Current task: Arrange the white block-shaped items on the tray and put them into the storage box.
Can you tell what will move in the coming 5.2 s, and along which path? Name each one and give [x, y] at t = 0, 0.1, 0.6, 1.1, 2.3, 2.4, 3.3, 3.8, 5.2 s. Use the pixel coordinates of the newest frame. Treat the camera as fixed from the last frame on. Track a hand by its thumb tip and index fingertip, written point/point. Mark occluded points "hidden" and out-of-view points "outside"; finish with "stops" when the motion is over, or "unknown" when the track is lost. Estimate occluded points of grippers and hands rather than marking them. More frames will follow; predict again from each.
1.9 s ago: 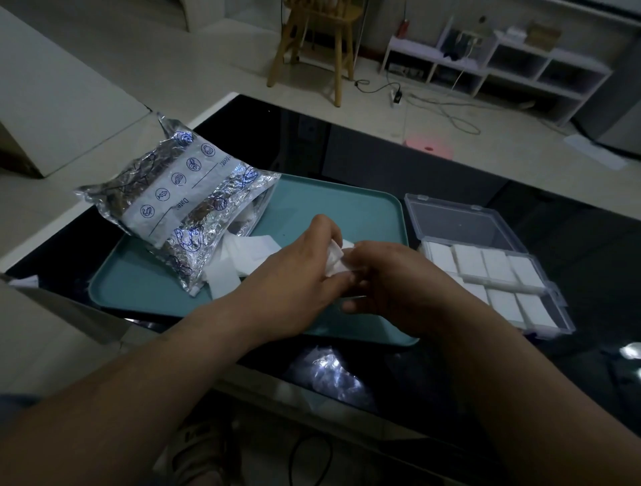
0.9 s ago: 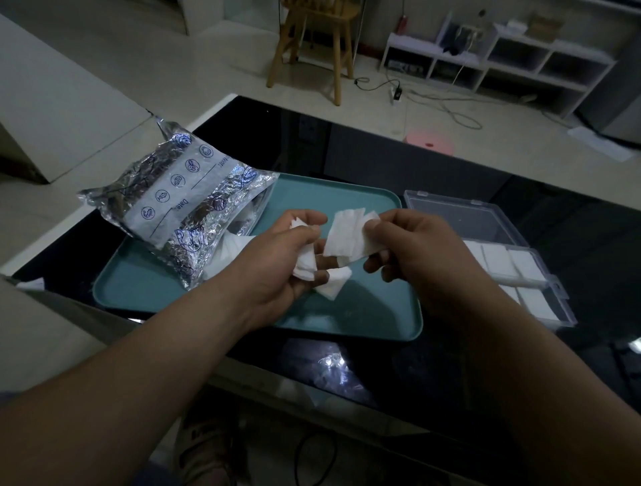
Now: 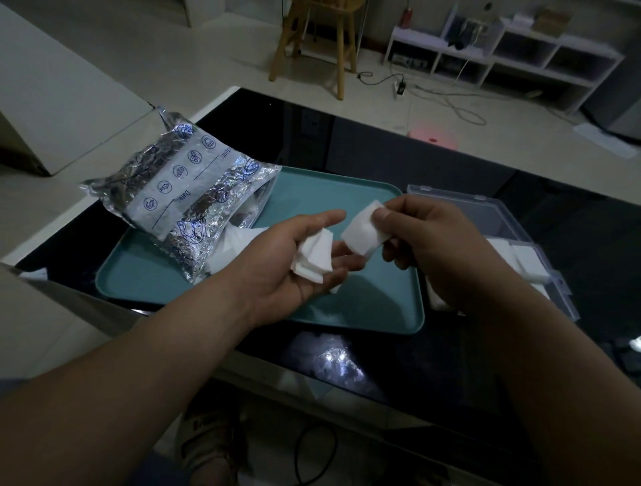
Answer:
stack of white pads: [314, 256] [319, 258] [328, 275] [314, 254] [275, 223] [282, 224] [377, 255] [449, 258] [478, 290]
left hand: [329, 224]/[348, 219] [333, 223]/[360, 232] [341, 223]/[371, 252] [311, 199]/[354, 229] [287, 206]/[297, 183] [298, 199]/[304, 185] [369, 237]/[399, 239] [443, 255]/[457, 238] [481, 319]/[478, 285]
right hand: [379, 215]/[372, 226] [377, 215]/[368, 226] [346, 250]/[351, 251] [331, 246]/[337, 245] [350, 247]/[347, 241] [320, 277]/[330, 255] [381, 253]/[390, 262] [457, 257]/[462, 243] [486, 281]/[497, 288]

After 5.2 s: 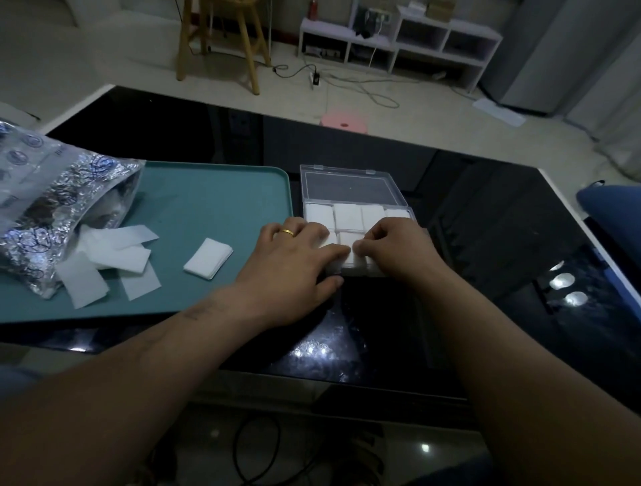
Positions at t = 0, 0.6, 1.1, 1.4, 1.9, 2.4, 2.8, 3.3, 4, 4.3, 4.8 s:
small stack of white pads: [208, 259] [208, 259] [205, 255] [238, 248] [248, 260] [245, 261] [204, 218] [127, 217] [169, 230] [173, 219] [183, 229]
bunch of thin white pads: [118, 251] [118, 251] [153, 250] [185, 241] [182, 263] [183, 263] [147, 264] stops
left hand: [343, 276]/[345, 247] [120, 212]/[146, 200] [154, 269]/[150, 240] [179, 256]/[185, 242] [162, 240]/[197, 215] [173, 253]/[204, 229] [187, 177]/[203, 188] [133, 164]/[141, 183] [190, 231]/[164, 236] [179, 231]/[175, 228] [199, 238]/[189, 236]
right hand: [357, 242]/[366, 247] [212, 231]/[212, 226] [189, 277]/[199, 233] [224, 255]/[233, 236] [236, 265]/[256, 236] [235, 265]/[248, 243] [208, 199]/[208, 204] [205, 274]/[223, 252] [214, 273]/[225, 268] [205, 272]/[202, 265] [206, 274]/[211, 265]

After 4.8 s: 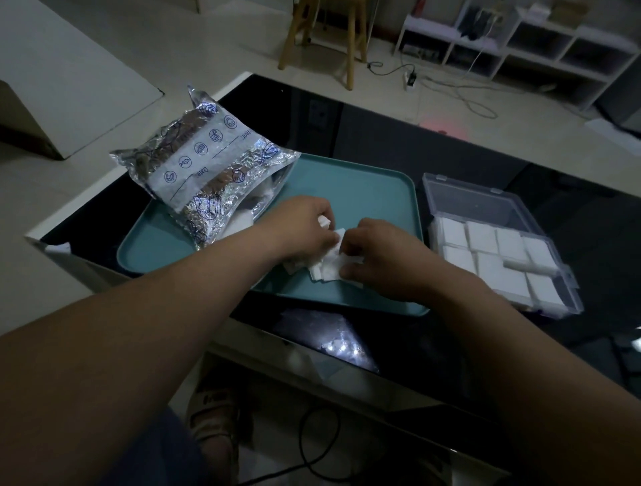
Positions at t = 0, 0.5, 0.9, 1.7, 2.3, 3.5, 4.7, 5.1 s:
small stack of white pads: [324, 222] [313, 212] [319, 182] [317, 217] [332, 231] [288, 193] [280, 192] [310, 208]
left hand: [339, 234]/[330, 230] [321, 221]/[325, 222] [337, 191]/[340, 191] [342, 187]/[333, 193] [355, 173]/[371, 200] [315, 169]/[306, 173] [303, 160]/[299, 167] [329, 175]/[338, 177]
right hand: [342, 270]/[346, 262] [369, 251]/[379, 254] [351, 207]/[354, 210] [364, 199]/[371, 205] [342, 207]/[360, 202] [353, 205]/[361, 215] [343, 209]/[353, 207] [321, 266]/[326, 249]

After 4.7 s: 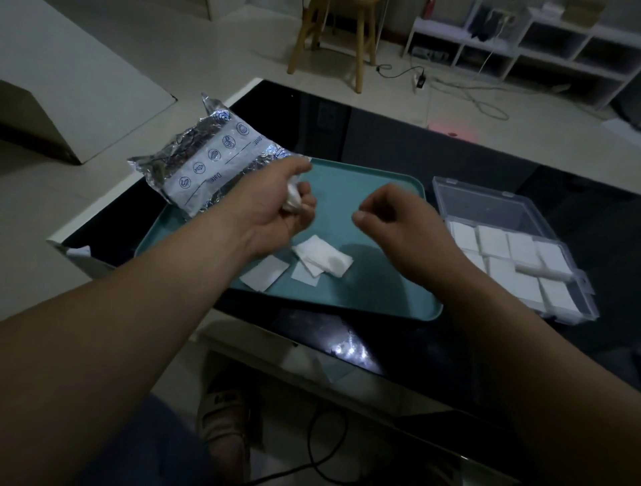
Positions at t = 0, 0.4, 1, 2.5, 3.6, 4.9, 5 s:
small stack of white pads: [292, 197] [322, 214] [369, 227] [542, 290] [502, 279] stops
bunch of thin white pads: [322, 258] [322, 258] [322, 258] [322, 258] [322, 258] [368, 239] [372, 246]
left hand: [315, 166]/[310, 173] [340, 181]/[349, 183] [373, 208]/[393, 210] [520, 297]/[513, 289] [294, 227]/[299, 220] [357, 239]/[361, 224] [355, 235]/[363, 221]
right hand: [355, 214]/[364, 213] [332, 270]/[337, 254] [356, 231]/[366, 223] [543, 278]/[555, 282] [341, 249]/[347, 234] [353, 244]/[356, 262] [374, 245]/[357, 255]

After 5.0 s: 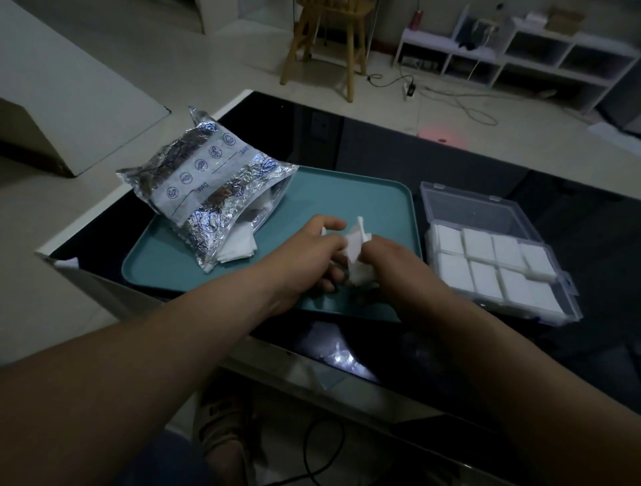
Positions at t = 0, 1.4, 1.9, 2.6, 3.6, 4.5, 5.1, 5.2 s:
bunch of thin white pads: [358, 251] [364, 235] [334, 249] [338, 251] [346, 233] [359, 233] [360, 236] [368, 242]
left hand: [341, 241]/[349, 227] [348, 226]/[345, 241] [335, 235]/[345, 236] [343, 222]/[369, 235] [329, 198]/[351, 214] [346, 226]/[362, 223] [343, 231]/[361, 232] [356, 235]/[375, 239]
right hand: [359, 250]/[343, 260] [370, 241]/[363, 255] [344, 244]/[349, 268] [350, 244]/[356, 259] [357, 239]/[358, 259] [374, 235]/[374, 225] [386, 229]/[389, 235] [383, 229]/[387, 237]

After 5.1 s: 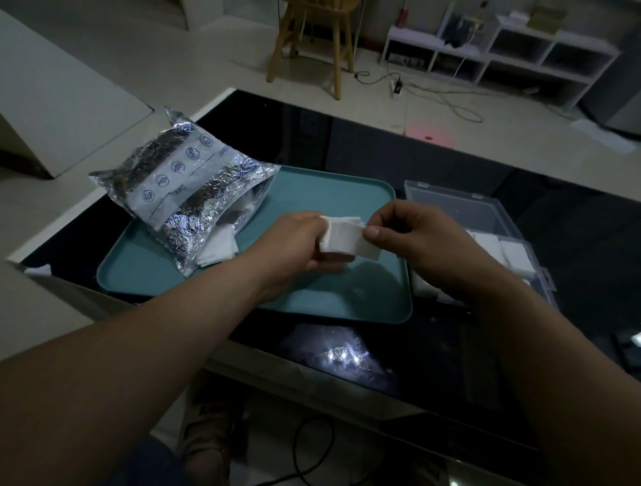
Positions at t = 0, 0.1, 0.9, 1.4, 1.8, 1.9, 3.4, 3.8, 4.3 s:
silver foil bag: [185, 187] [185, 187] [185, 187] [182, 178] [203, 177] [217, 181] [205, 174] [223, 177] [218, 170]
bunch of thin white pads: [343, 236] [350, 243] [332, 243] [143, 231] [146, 223] [152, 221] hidden [156, 211] [241, 200]
small stack of white pads: [218, 246] [218, 246] [218, 246] [207, 242] [209, 247] [220, 252] [268, 271] stops
clump of white pads: hidden hidden hidden hidden hidden hidden [240, 211] [299, 244] [295, 247]
left hand: [324, 232]/[343, 233] [337, 236]/[356, 240] [339, 221]/[355, 226] [170, 237]/[168, 228] [177, 240]/[182, 243] [177, 239]/[181, 233] [189, 223]/[188, 230] [181, 213]/[166, 205] [264, 223]/[270, 207]
right hand: [366, 230]/[370, 235] [364, 230]/[368, 237] [324, 241]/[336, 252] [201, 253]/[206, 230] [192, 265]/[199, 239] [207, 260]/[218, 250] [255, 218]/[239, 213] [333, 259]/[311, 215] [309, 261]/[316, 256]

